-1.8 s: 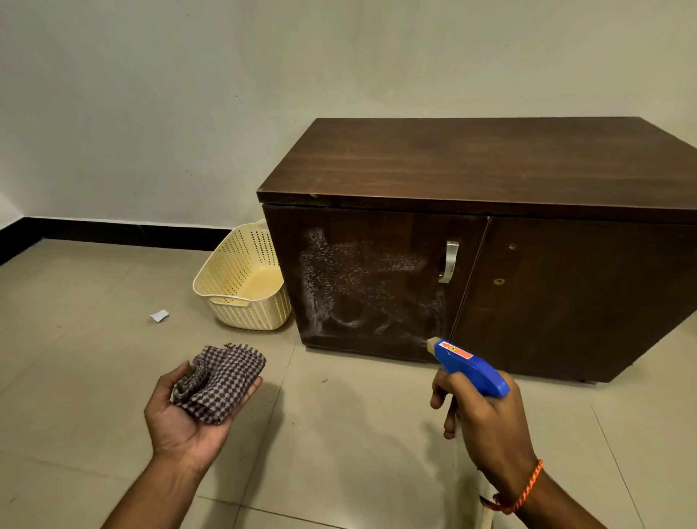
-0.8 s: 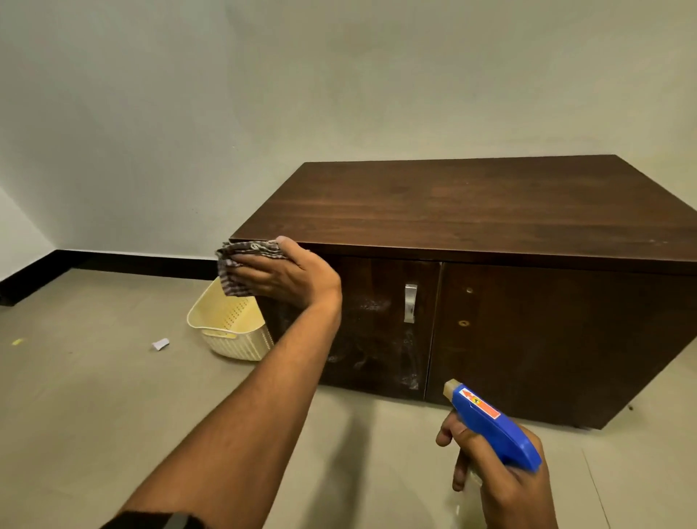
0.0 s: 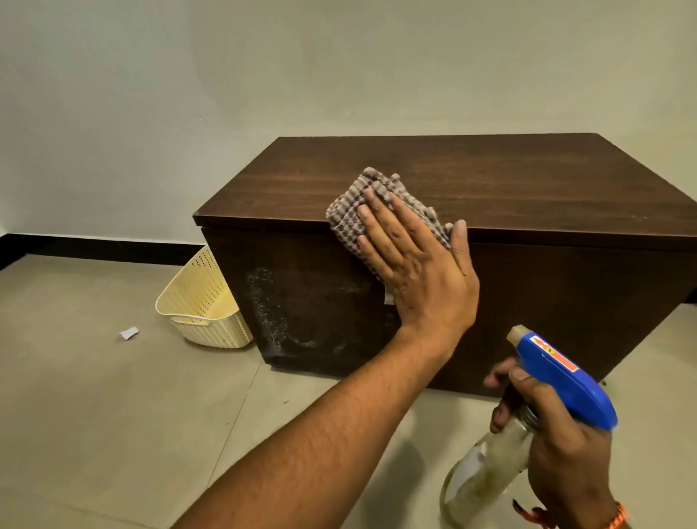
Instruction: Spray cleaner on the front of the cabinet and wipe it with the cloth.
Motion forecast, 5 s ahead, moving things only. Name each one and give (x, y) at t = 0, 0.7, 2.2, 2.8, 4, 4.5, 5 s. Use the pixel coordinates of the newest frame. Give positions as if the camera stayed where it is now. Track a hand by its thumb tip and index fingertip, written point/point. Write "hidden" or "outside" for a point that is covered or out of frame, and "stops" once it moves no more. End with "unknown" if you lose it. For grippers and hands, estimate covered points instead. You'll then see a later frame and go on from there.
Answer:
checkered cloth: (376, 213) (203, 258) (349, 289) (272, 288) (405, 372) (301, 348) (298, 344)
clear spray bottle with blue head: (521, 428) (491, 425) (464, 437) (469, 442) (508, 451) (506, 449) (510, 459)
left hand: (455, 224)/(382, 201) (239, 237)/(198, 256) (386, 359)/(373, 294) (284, 314)/(290, 286) (364, 357)/(374, 362) (272, 335)/(293, 327) (300, 322)/(296, 327)
right hand: (512, 365)/(495, 372) (478, 377)/(459, 376) (446, 387)/(435, 392) (451, 402)/(436, 392) (502, 404)/(480, 399) (495, 399)/(474, 401) (500, 406)/(484, 410)

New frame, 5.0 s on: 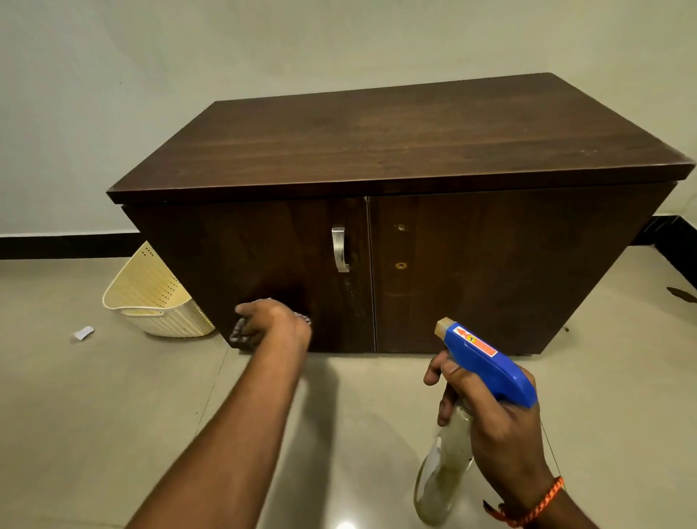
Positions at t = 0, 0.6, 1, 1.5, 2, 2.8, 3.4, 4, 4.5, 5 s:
checkered cloth: (261, 324) (334, 296) (230, 290) (302, 260) (295, 233) (343, 264) (268, 242) (287, 217) (179, 222) (241, 324)
clear spray bottle with blue head: (462, 414) (463, 405) (429, 404) (418, 405) (414, 405) (427, 406) (395, 400) (348, 395) (354, 392) (383, 406)
left hand: (259, 301)/(259, 307) (287, 285)/(311, 288) (218, 283)/(195, 281) (311, 294)/(329, 265) (326, 268)/(314, 230) (370, 283)/(357, 245) (285, 256)/(249, 219) (315, 248)/(290, 202) (199, 228)/(150, 205) (223, 321)/(215, 333)
right hand: (452, 362)/(437, 368) (455, 350)/(434, 353) (409, 356)/(400, 357) (409, 360)/(394, 359) (397, 363)/(389, 365) (416, 363)/(402, 355) (376, 356)/(370, 350) (340, 356)/(329, 349) (347, 348)/(336, 349) (378, 359)/(364, 362)

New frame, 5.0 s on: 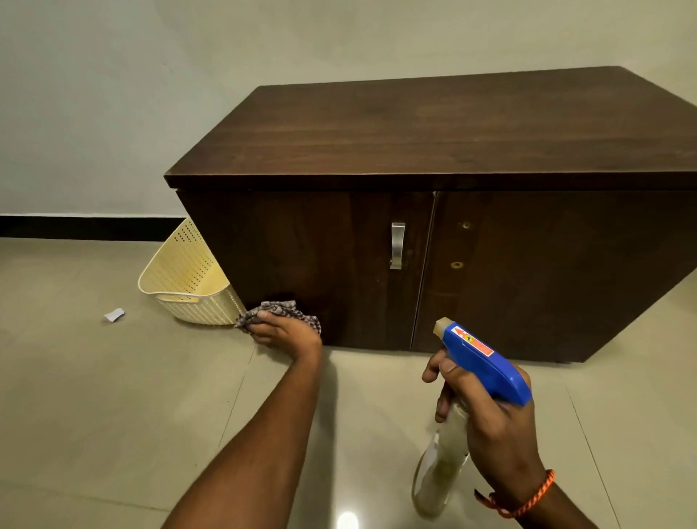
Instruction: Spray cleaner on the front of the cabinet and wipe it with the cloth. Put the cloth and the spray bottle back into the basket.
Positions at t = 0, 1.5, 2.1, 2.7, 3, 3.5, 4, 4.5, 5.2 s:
checkered cloth: (279, 315) (364, 329) (424, 332) (280, 324) (273, 324) (286, 241) (269, 214) (230, 242) hidden
clear spray bottle with blue head: (460, 412) (503, 426) (474, 409) (454, 403) (441, 406) (440, 397) (443, 375) (444, 104) hidden
left hand: (263, 312)/(252, 322) (370, 344)/(376, 312) (411, 356)/(448, 344) (268, 339)/(300, 324) (259, 340)/(291, 324) (263, 260)/(293, 224) (253, 214)/(228, 181) (187, 192)/(215, 213) unknown
right hand: (454, 362)/(435, 364) (494, 377)/(471, 374) (470, 359)/(452, 361) (450, 357)/(431, 359) (437, 363)/(420, 365) (435, 345)/(416, 353) (437, 335)/(446, 311) outside/(439, 14) unknown

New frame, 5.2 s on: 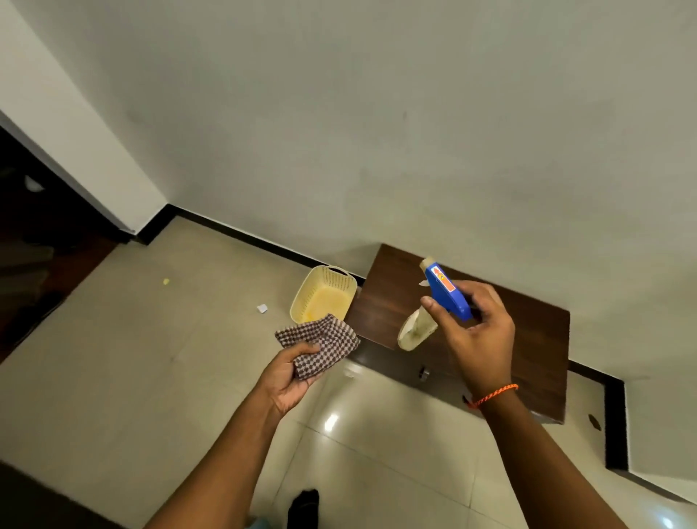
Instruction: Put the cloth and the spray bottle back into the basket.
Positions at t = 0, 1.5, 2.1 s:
checkered cloth: (320, 344) (313, 304) (319, 314)
clear spray bottle with blue head: (429, 310) (322, 271) (320, 281)
left hand: (316, 351)/(323, 337) (309, 306)/(308, 303) (314, 306)/(313, 311)
right hand: (423, 301)/(439, 284) (330, 273)/(327, 266) (326, 280)/(323, 274)

